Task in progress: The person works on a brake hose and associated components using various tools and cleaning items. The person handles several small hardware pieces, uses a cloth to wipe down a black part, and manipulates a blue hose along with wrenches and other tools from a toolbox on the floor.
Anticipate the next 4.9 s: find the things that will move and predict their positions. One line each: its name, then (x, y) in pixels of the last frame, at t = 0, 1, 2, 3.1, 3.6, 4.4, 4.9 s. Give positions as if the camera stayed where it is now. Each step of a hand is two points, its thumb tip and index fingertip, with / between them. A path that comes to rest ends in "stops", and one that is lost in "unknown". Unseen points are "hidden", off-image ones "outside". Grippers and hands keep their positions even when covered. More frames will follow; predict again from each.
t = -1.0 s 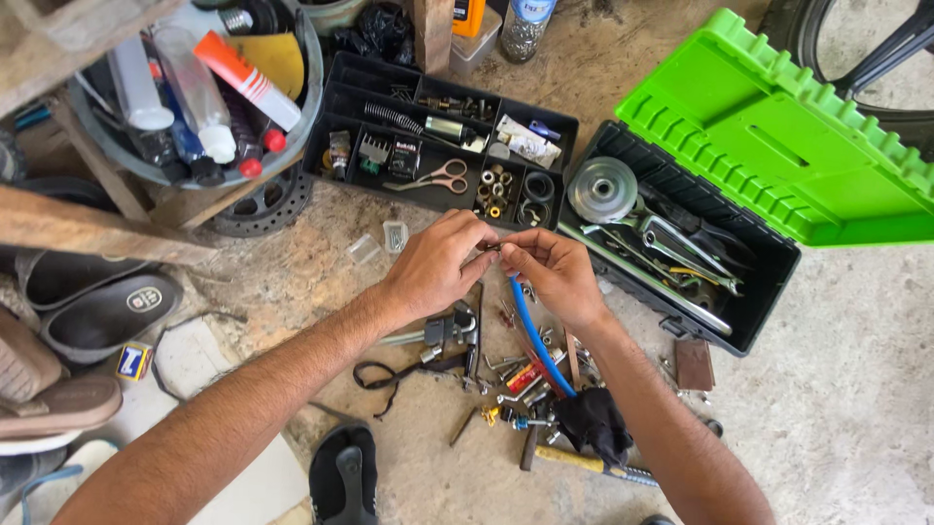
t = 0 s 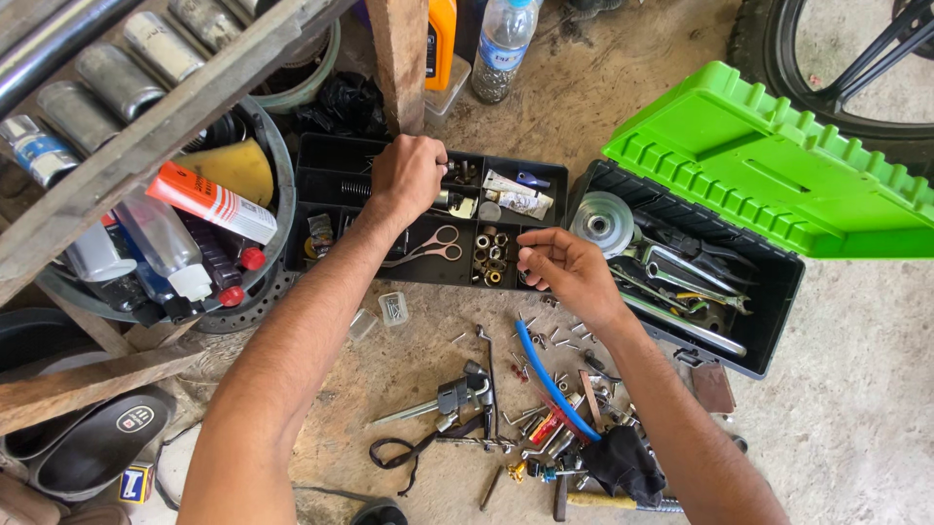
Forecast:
blue hose: (552, 384) (552, 384) (552, 384) (523, 419) (533, 454) (572, 488) outside
black cloth: (625, 464) (625, 464) (625, 464) (625, 464) (625, 464) (566, 487) outside
left hand: (445, 167)/(442, 163) (456, 324)/(440, 306) (528, 404)/(524, 391) (474, 370)/(488, 353) (478, 373)/(477, 355) (501, 386)/(491, 375) (570, 477)/(555, 441)
right hand: (526, 256)/(520, 244) (551, 331)/(544, 306) (584, 409)/(579, 388) (549, 439)/(549, 413) (572, 429)/(572, 404) (573, 440)/(555, 411) (823, 500)/(845, 460)

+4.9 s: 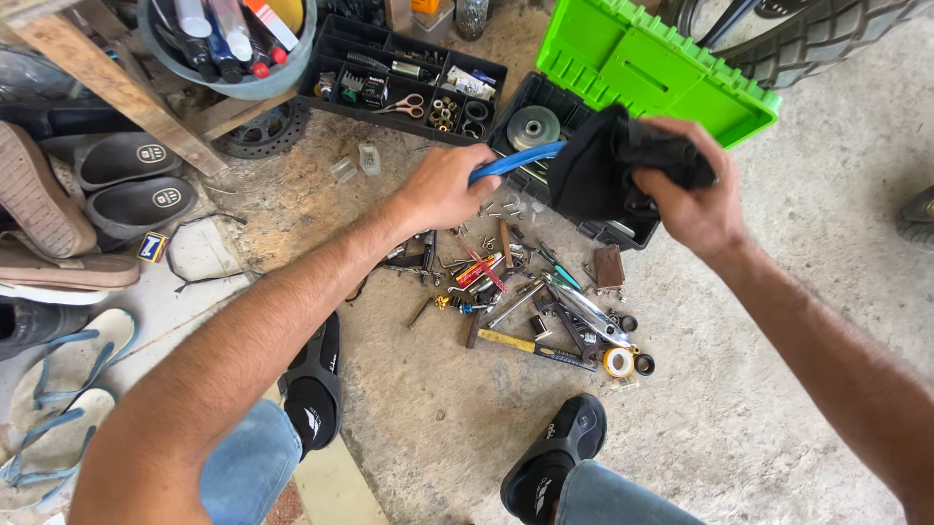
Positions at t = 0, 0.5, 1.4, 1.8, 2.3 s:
blue hose: (489, 169) (506, 256) (478, 268) (412, 225) (334, 157)
black cloth: (613, 163) (552, 228) (581, 210) (493, 181) (496, 98)
left hand: (497, 183)/(492, 170) (540, 199)/(517, 190) (505, 228)/(487, 223) (470, 201)/(456, 191) (382, 153)/(379, 175)
right hand: (642, 178)/(645, 131) (539, 208)/(537, 149) (583, 194)/(575, 159) (527, 182)/(490, 138) (513, 122)/(498, 44)

